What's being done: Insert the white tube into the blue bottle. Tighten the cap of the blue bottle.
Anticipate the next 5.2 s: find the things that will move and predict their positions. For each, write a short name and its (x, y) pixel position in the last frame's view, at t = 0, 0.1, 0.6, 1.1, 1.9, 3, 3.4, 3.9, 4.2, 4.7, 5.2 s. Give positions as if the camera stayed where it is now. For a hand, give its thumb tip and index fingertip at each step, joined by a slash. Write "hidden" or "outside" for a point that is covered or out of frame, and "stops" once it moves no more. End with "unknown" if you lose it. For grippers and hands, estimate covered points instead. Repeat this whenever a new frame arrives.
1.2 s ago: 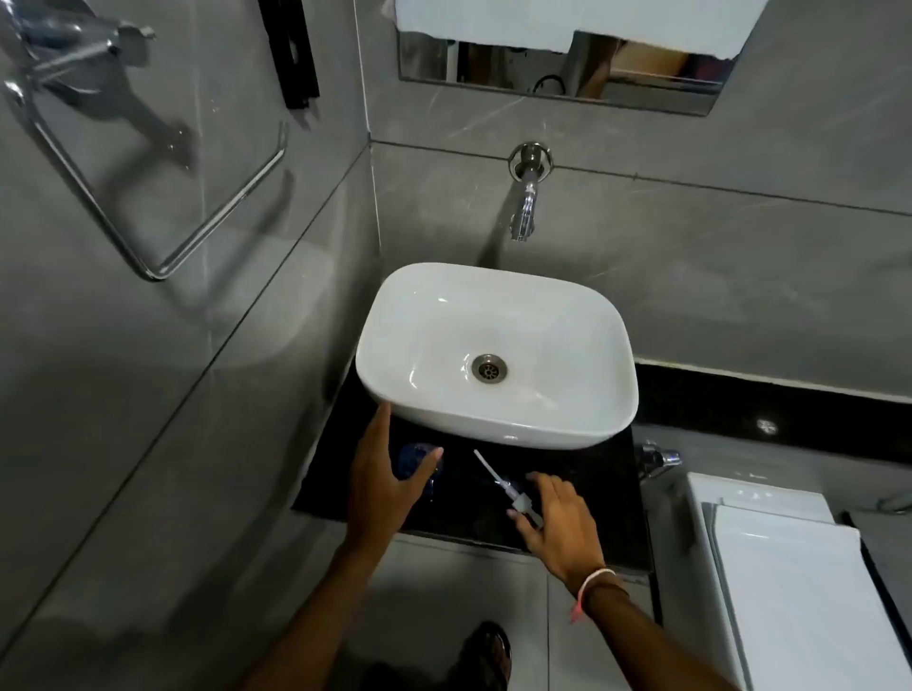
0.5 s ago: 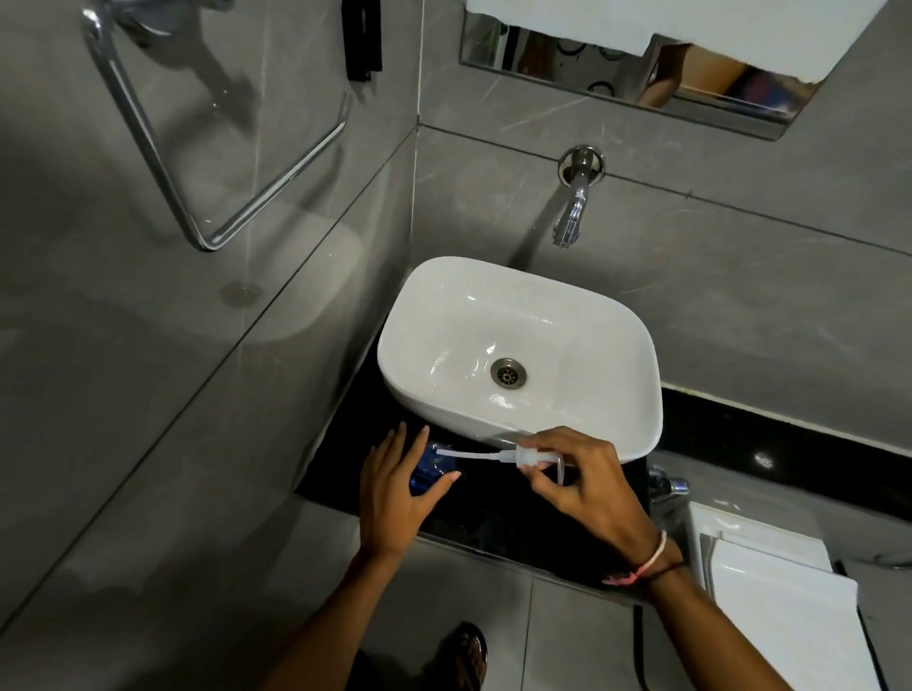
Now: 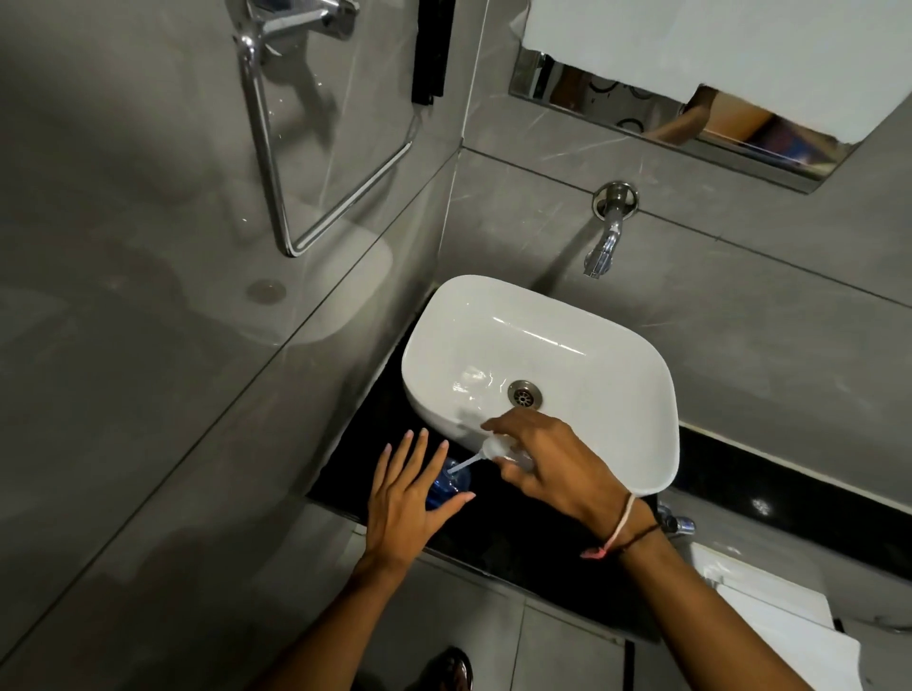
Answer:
blue bottle: (447, 484) (448, 484) (442, 491) (442, 490) (442, 491) (442, 491) (442, 491) (444, 487) (445, 487) (443, 489) (415, 472)
white pump cap with tube: (492, 449) (483, 445) (456, 467) (458, 465) (451, 465) (452, 464) (451, 468) (459, 465) (457, 468) (455, 467) (418, 452)
left hand: (468, 491)/(440, 444) (468, 492)/(440, 445) (465, 491)/(439, 447) (459, 493)/(439, 445) (454, 498)/(437, 455) (451, 502)/(434, 462) (467, 490)/(432, 456) (464, 493)/(433, 456) (465, 494)/(433, 455) (463, 494)/(437, 457) (436, 484)/(408, 447)
right hand: (503, 457)/(484, 432) (494, 455)/(472, 431) (442, 481)/(458, 466) (449, 489)/(458, 456) (442, 481)/(450, 455) (437, 475)/(448, 442) (441, 438)/(444, 417) (456, 483)/(452, 444) (461, 482)/(460, 458) (441, 484)/(458, 458) (453, 466)/(442, 454)

